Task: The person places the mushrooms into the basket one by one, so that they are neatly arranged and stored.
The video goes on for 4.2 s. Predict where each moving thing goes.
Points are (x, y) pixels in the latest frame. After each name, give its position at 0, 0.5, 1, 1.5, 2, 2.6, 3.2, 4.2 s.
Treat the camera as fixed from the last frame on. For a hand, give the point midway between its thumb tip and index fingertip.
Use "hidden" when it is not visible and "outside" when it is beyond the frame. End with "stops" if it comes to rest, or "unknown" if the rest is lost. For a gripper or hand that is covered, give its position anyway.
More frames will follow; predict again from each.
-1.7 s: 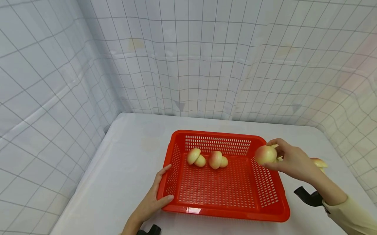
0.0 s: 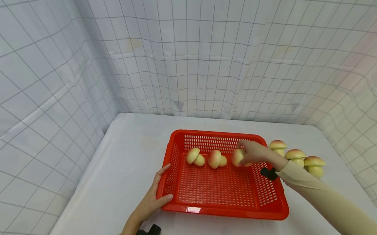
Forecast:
right hand: (232, 157) (230, 159) (230, 159) (229, 159) (230, 160) (236, 145) (276, 129) (276, 139)

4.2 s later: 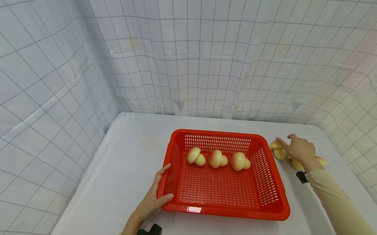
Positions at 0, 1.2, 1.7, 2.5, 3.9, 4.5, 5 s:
yellow toy mushroom with red-tipped cap: (279, 149) (278, 148) (278, 147) (277, 144) (271, 130) (247, 138) (225, 149)
right hand: (277, 139) (273, 140) (272, 141) (272, 138) (265, 126) (239, 136) (215, 149)

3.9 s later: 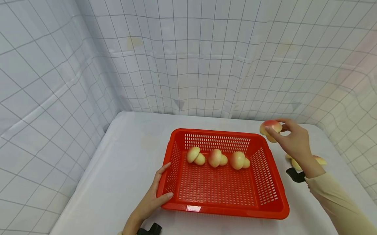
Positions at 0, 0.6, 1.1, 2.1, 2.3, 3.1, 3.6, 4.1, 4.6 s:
yellow toy mushroom with red-tipped cap: (271, 129) (247, 138) (225, 149) (197, 170) (196, 172) (193, 176) stops
right hand: (265, 125) (239, 136) (215, 148) (187, 170) (184, 172) (182, 176) stops

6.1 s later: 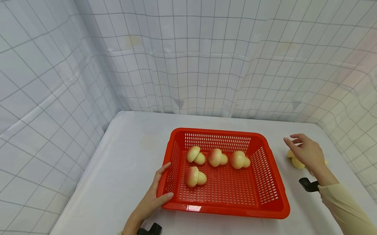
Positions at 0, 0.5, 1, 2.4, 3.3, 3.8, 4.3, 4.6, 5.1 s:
yellow toy mushroom with red-tipped cap: (296, 159) (296, 159) (296, 159) (293, 157) (292, 156) (293, 154) (292, 151) (291, 148) (282, 147)
right hand: (282, 138) (294, 145) (293, 148) (287, 151) (287, 150) (288, 148) (287, 144) (285, 142) (276, 141)

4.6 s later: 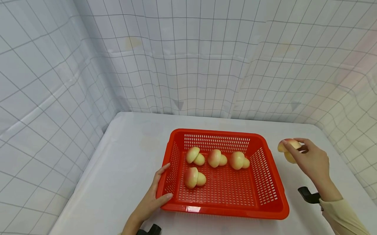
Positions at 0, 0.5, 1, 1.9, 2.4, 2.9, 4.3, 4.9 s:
yellow toy mushroom with red-tipped cap: (289, 149) (281, 148) (268, 150) (243, 156) (231, 162) (223, 168) (219, 177) (218, 178)
right hand: (284, 143) (275, 141) (259, 145) (233, 155) (220, 162) (213, 168) (209, 175) (209, 177)

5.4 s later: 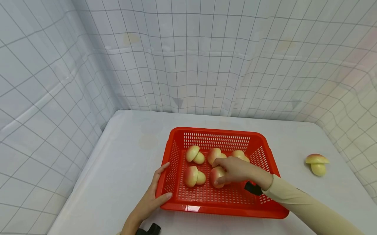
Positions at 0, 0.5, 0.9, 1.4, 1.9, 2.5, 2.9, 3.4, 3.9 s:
right hand: (208, 175) (211, 171) (223, 157) (268, 133) (299, 136) (314, 151) (318, 158) stops

